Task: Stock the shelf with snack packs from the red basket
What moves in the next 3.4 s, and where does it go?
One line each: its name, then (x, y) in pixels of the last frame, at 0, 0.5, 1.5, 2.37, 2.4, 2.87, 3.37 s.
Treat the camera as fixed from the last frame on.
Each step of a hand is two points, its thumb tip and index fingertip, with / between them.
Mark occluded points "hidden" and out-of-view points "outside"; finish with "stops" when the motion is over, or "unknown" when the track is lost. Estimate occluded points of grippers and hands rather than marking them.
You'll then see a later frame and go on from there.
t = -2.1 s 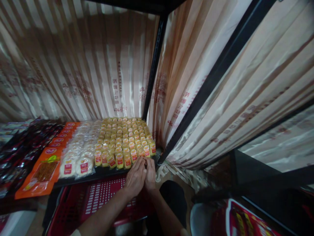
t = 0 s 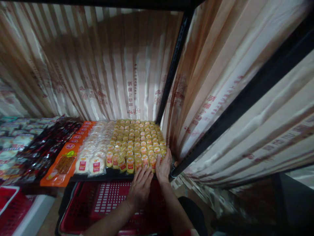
left hand: (146, 183)/(152, 173) (145, 177)/(152, 167) (163, 170)/(167, 159) (162, 170)/(166, 161) (162, 170)/(166, 161) (163, 170)/(165, 161) (164, 169)/(165, 158)
right hand: (160, 155)/(167, 148) (160, 155)/(166, 148) (171, 157)/(172, 150) (166, 143)/(166, 141) (166, 143)/(166, 141) (166, 138)/(165, 138) unknown

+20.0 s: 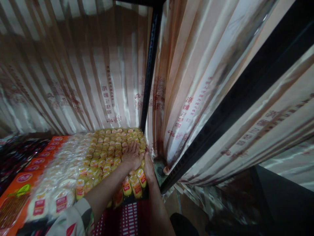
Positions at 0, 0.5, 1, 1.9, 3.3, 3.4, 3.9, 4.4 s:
right hand: (147, 152)/(146, 146) (147, 151)/(146, 145) (150, 149)/(146, 144) (148, 144)/(143, 140) (146, 142)/(144, 140) (145, 142)/(143, 140) (144, 142)/(141, 143) (149, 172)/(152, 160)

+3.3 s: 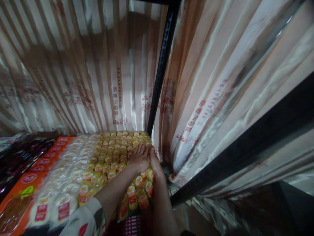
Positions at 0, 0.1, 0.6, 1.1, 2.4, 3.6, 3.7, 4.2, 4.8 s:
left hand: (150, 155)/(147, 147) (150, 156)/(147, 147) (148, 157)/(147, 148) (150, 154)/(148, 147) (141, 232)/(143, 207) (139, 232)/(139, 207) (139, 233)/(139, 209) outside/(128, 235) (120, 213)/(101, 203)
right hand: (153, 148)/(150, 145) (152, 147)/(149, 145) (151, 147)/(148, 148) (157, 183)/(160, 168) (144, 197)/(150, 182) (137, 190)/(155, 175) (137, 189)/(155, 175) (131, 194)/(150, 174) (129, 195)/(146, 174)

